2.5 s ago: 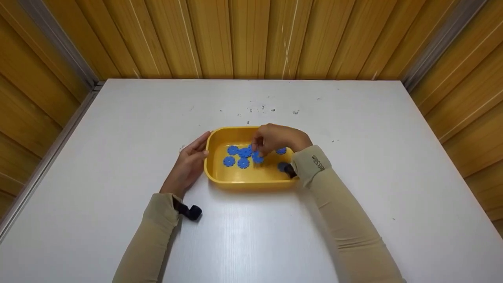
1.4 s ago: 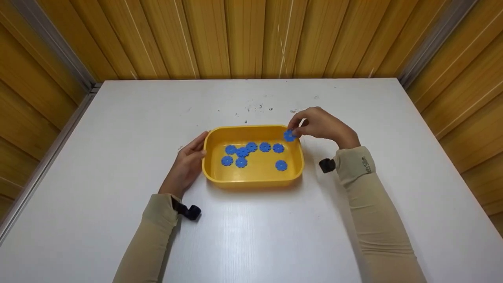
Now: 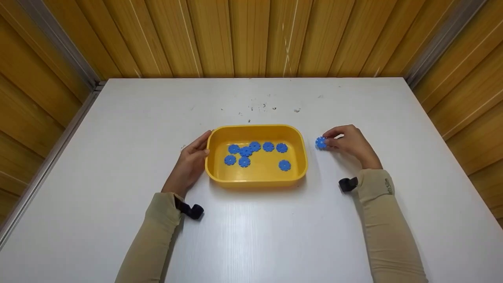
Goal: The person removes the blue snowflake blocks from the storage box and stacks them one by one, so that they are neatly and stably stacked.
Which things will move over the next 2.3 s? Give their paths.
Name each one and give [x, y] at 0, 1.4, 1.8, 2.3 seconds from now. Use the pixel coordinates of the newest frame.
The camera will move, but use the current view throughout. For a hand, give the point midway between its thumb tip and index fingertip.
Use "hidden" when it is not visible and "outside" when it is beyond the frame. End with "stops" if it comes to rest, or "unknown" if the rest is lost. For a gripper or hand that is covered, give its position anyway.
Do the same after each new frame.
right hand: [328, 142] [332, 143] [329, 134] [314, 127]

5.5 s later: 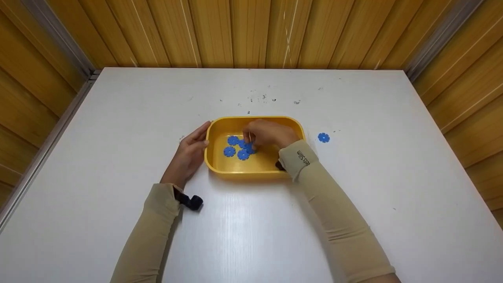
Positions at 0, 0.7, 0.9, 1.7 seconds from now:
blue snowflake block: [250, 149] [256, 142] [260, 137] [278, 131]
right hand: [255, 149] [261, 141] [264, 138] [284, 131]

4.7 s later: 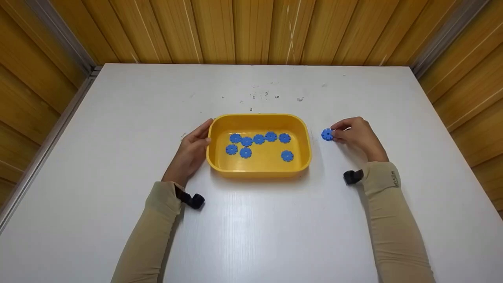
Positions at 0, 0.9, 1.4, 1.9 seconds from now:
right hand: [336, 136] [336, 136] [335, 131] [324, 120]

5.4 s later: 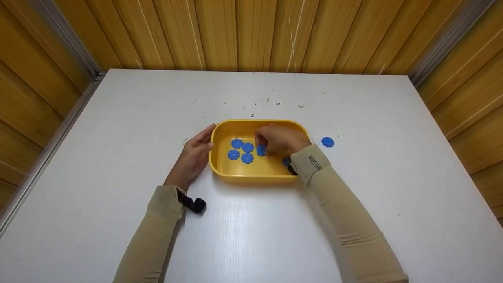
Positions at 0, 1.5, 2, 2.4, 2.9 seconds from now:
blue snowflake block: [262, 150] [268, 144] [274, 138] [282, 133] [295, 130]
right hand: [267, 153] [272, 143] [279, 138] [288, 134] [301, 130]

